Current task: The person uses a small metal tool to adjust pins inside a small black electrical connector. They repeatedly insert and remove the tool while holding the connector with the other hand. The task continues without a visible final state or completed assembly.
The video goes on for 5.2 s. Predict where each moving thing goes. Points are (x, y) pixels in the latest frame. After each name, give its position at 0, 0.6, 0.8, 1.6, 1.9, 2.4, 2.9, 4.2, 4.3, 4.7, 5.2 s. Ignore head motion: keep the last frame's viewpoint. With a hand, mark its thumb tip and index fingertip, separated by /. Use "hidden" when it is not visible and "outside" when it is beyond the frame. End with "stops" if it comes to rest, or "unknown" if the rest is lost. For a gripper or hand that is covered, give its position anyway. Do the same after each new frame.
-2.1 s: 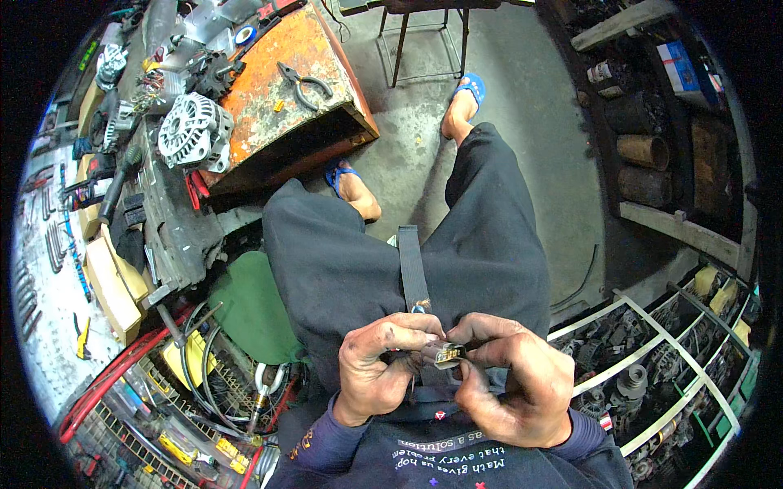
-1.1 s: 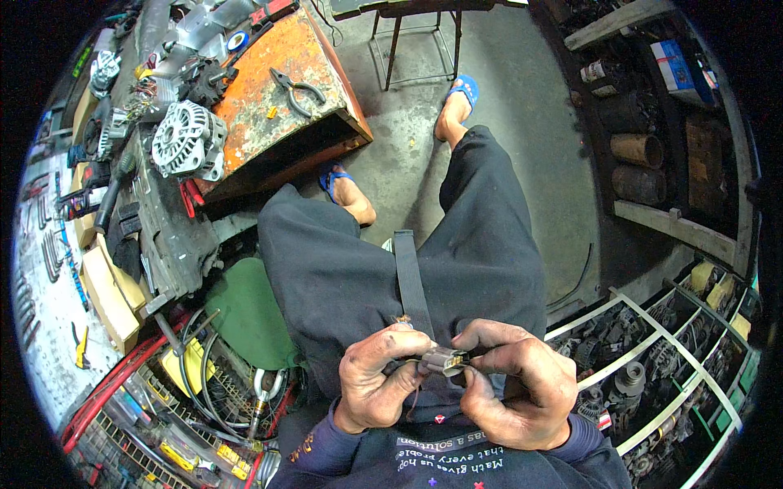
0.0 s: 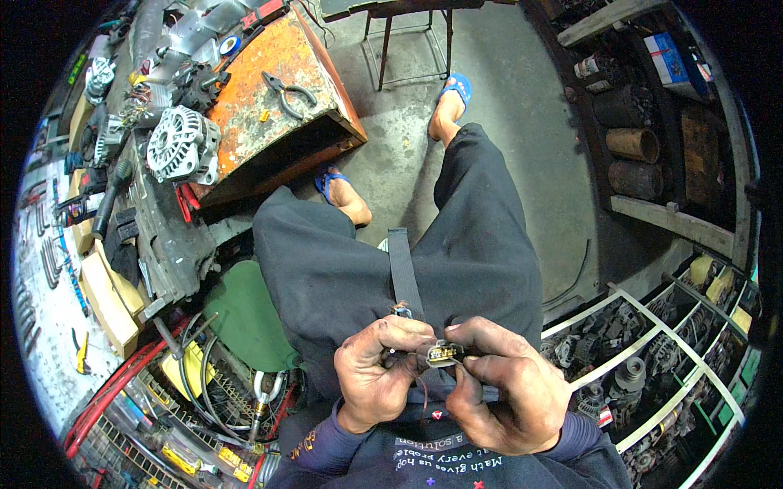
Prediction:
small black electrical connector: (442, 353) (439, 350) (439, 346) (445, 329) (460, 308) (409, 179) (399, 153) (399, 184) (401, 191) (378, 257) hidden
thin metal pin tool: (459, 362) (458, 353) (458, 350) (452, 318) (452, 286) (438, 167) (425, 141) (413, 171) (385, 167) (385, 201) (387, 266)
pink wire with silver terminal: (423, 388) (422, 383) (424, 381) (429, 379) (410, 367) (279, 160) (261, 124) (252, 204) (254, 219) (345, 311) (377, 370)
short red wire with brass terminal: hidden hidden hidden hidden hidden hidden hidden (225, 166) (229, 175) (322, 244) (380, 294)
left hand: (434, 350)/(422, 346) (432, 347)/(426, 334) (430, 346)/(425, 330) (425, 340)/(429, 321) (412, 317)/(417, 303) (258, 115)/(260, 114) (219, 108)/(231, 96) (178, 196)/(194, 166) (177, 206)/(195, 172) (254, 263)/(290, 224) (318, 328)/(342, 265)
right hand: (454, 371)/(469, 361) (456, 370)/(471, 355) (456, 364)/(472, 349) (465, 355)/(456, 325) (450, 325)/(461, 285) (406, 195)/(420, 157) (397, 165)/(409, 137) (397, 201)/(402, 170) (390, 205)/(382, 179) (333, 269)/(328, 233) (388, 305)/(386, 272)

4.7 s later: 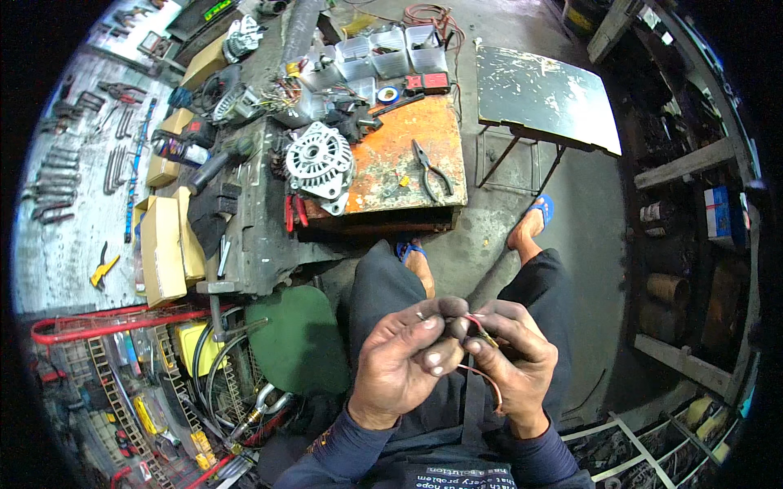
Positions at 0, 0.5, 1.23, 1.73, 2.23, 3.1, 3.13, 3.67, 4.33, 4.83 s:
small black electrical connector: (502, 346) hidden hidden hidden hidden (499, 365) (497, 358) (483, 248) (497, 248) (502, 255)
thin metal pin tool: (514, 311) (515, 354) hidden hidden hidden hidden hidden (490, 240) (512, 245) (515, 251)
pink wire with silver terminal: (481, 374) (480, 417) (512, 402) (512, 393) (503, 422) (439, 321) (432, 310) hidden hidden hidden
short red wire with brass terminal: (481, 328) (505, 370) (505, 417) (511, 438) (505, 440) (431, 315) (423, 291) hidden hidden hidden
left hand: (423, 321)/(459, 305) (461, 380)/(483, 344) (491, 427)/(509, 413) (492, 438)/(521, 426) (493, 444)/(515, 429) (446, 331)/(441, 318) (432, 305)/(428, 295) (379, 189)/(374, 185) (374, 185)/(368, 179) (383, 173)/(382, 160)
right hand: (466, 343)/(474, 319) (504, 378)/(512, 357) (506, 425)/(508, 410) (508, 432)/(510, 420) (501, 432)/(506, 421) (492, 371)/(490, 352) (492, 360)/(489, 342) (473, 262)/(485, 232) (487, 262)/(506, 226) (493, 269)/(510, 237)

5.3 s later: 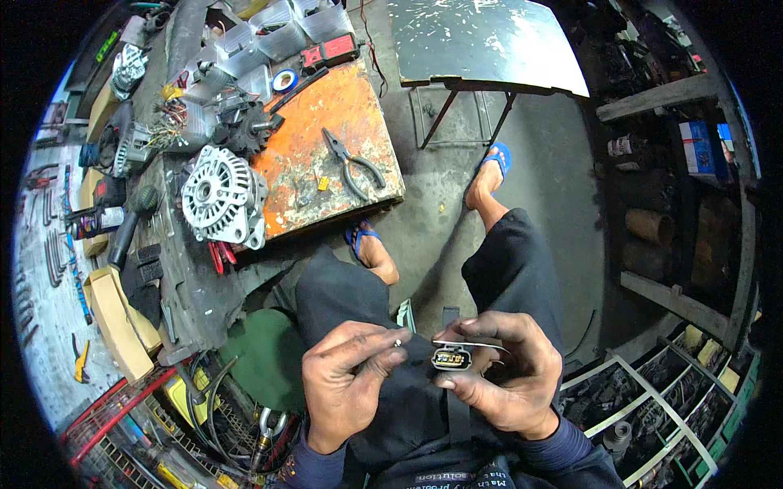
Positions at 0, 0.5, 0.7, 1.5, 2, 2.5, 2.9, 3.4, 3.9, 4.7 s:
small black electrical connector: (451, 358) (447, 418) (450, 414) (458, 405) (468, 413) (486, 397) (476, 401) (473, 408) (479, 398) (496, 373)
thin metal pin tool: (470, 345) (465, 409) (466, 406) (481, 360) (483, 372) (490, 362) (483, 365) (487, 370) (487, 362) (493, 349)
pink wire with silver terminal: (398, 344) (418, 401) (422, 397) (433, 394) (376, 389) (412, 413) (423, 406) (428, 387) (421, 385) (434, 410)
left hand: (400, 355)/(401, 331) (430, 409)/(425, 384) (430, 403)/(428, 380) (443, 400)/(441, 378) (397, 392)/(383, 373) (411, 395)/(402, 380) (412, 400)/(399, 375) (406, 400)/(408, 380) (414, 391)/(412, 373) (433, 393)/(432, 377)
right hand: (442, 381)/(463, 324) (436, 437)/(467, 396) (439, 432)/(464, 389) (463, 419)/(471, 379) (464, 423)/(474, 391) (471, 416)/(484, 379) (464, 419)/(477, 382) (467, 422)/(478, 388) (472, 416)/(482, 378) (481, 399)/(490, 365)

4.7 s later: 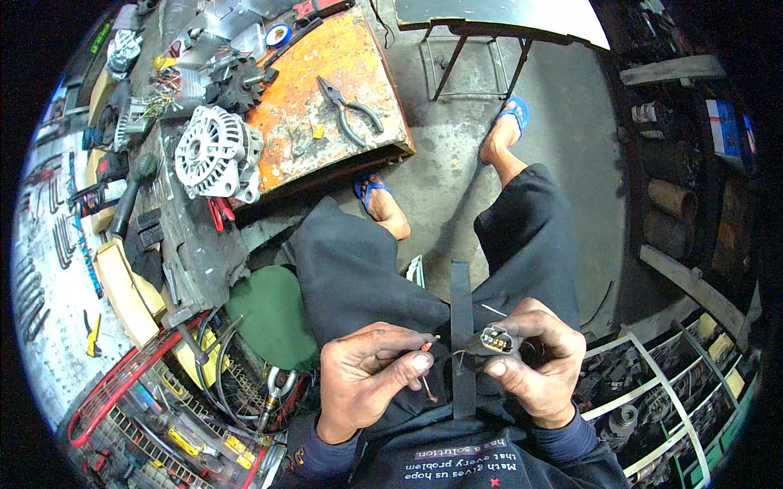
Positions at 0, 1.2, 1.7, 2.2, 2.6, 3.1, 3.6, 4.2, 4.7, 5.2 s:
small black electrical connector: (495, 340) (510, 368) (460, 417) (464, 407) (497, 354) (483, 340) (477, 349) (469, 406) (458, 405) (463, 404)
thin metal pin tool: (494, 311) (511, 343) (478, 381) (481, 366) (473, 346) (448, 349) (446, 352) (479, 371) stops
pink wire with silver terminal: (425, 377) (417, 423) (432, 406) (433, 400) (422, 396) (429, 411) (423, 400) (430, 390) (428, 383) (435, 383)
left hand: (424, 357)/(425, 338) (415, 396)/(418, 387) (430, 401)/(431, 388) (429, 402)/(428, 383) (446, 400)/(436, 385) (456, 402)/(446, 398) (447, 389)/(438, 392) (444, 409)/(438, 382) (444, 406)/(446, 385) (442, 400)/(451, 382)
right hand: (476, 369)/(490, 330) (492, 401)/(510, 353) (450, 435)/(463, 398) (456, 422)/(469, 390) (515, 367)/(483, 353) (505, 341)/(468, 346) (500, 354)/(467, 355) (456, 418)/(471, 393) (453, 416)/(470, 390) (460, 412)/(474, 392)

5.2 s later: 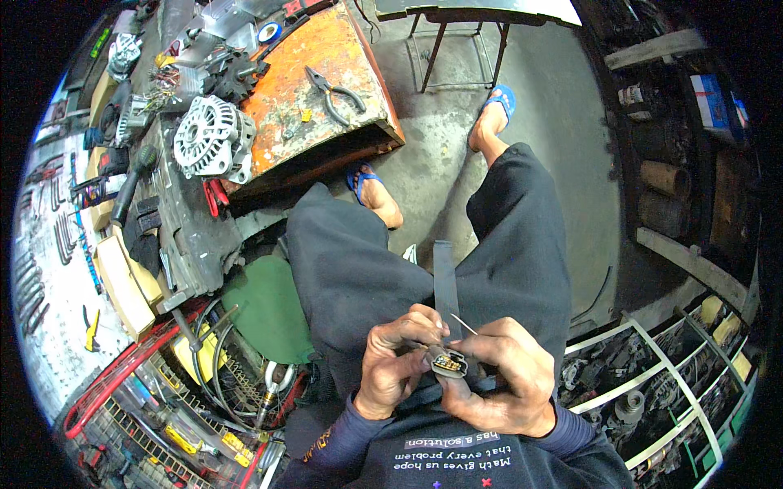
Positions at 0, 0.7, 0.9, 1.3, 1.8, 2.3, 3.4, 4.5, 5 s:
small black electrical connector: (448, 362) (446, 362) (448, 361) (447, 361) (512, 332) (476, 362) (444, 371) (455, 368) (518, 357)
thin metal pin tool: (465, 324) (463, 324) (462, 321) (460, 321) (516, 295) (486, 320) (460, 333) (463, 328) hidden
pink wire with silver terminal: (420, 346) (423, 347) (424, 348) (423, 347) (430, 351) (429, 351) (421, 352) (427, 353) (479, 380)
left hand: (427, 362)/(437, 347) (434, 364)/(439, 348) (436, 366)/(442, 349) (431, 366)/(441, 349) (432, 361)/(437, 347) (431, 362)/(434, 347) (429, 367)/(441, 351) (436, 367)/(439, 350) (474, 391)/(463, 388)
right hand: (446, 374)/(458, 346) (438, 373)/(453, 346) (440, 372)/(456, 345) (441, 369)/(457, 345) (496, 351)/(516, 321) (460, 373)/(478, 344) (439, 384)/(453, 354) (448, 383)/(457, 352) (523, 377)/(494, 344)

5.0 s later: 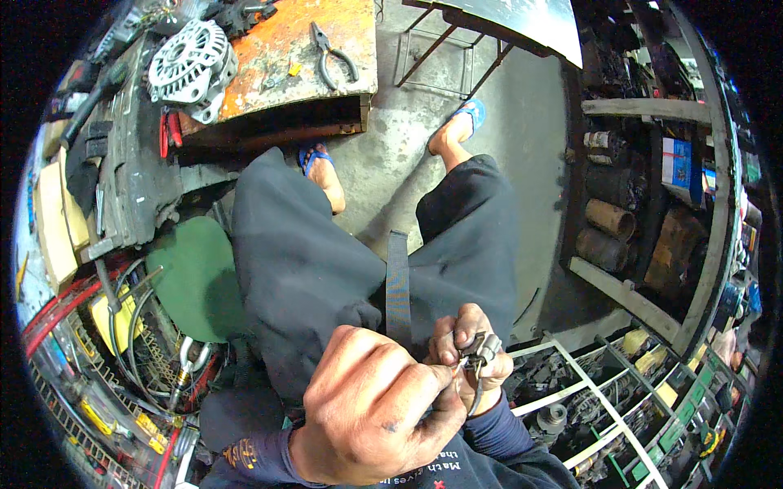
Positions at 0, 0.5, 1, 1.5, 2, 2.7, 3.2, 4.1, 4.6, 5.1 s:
small black electrical connector: (485, 348) (482, 355) (479, 363) (473, 366) (467, 366) (451, 351) (446, 350) (470, 333) (450, 324) (439, 327)
thin metal pin tool: hidden hidden hidden hidden hidden (421, 336) (417, 336) (440, 321) (419, 309) (409, 313)
pink wire with silver terminal: (460, 366) (453, 374) (446, 382) (439, 390) (432, 386) (380, 369) (376, 365) (353, 365) (364, 350) (388, 351)
left hand: (451, 378)/(446, 372) (444, 392)/(444, 385) (441, 402)/(443, 385) (430, 395)/(433, 385) (424, 397)/(418, 386) (410, 374)/(409, 358) (407, 371)/(404, 357) (373, 364)/(368, 356) (388, 353)/(383, 348) (385, 351)/(388, 344)
right hand: (489, 369)/(460, 333) (487, 380)/(462, 340) (482, 389)/(457, 349) (475, 394)/(451, 352) (462, 394)/(449, 354) (452, 375)/(439, 341) (446, 376)/(435, 342) (479, 345)/(462, 322) (458, 343)/(435, 319) (446, 348)/(425, 317)

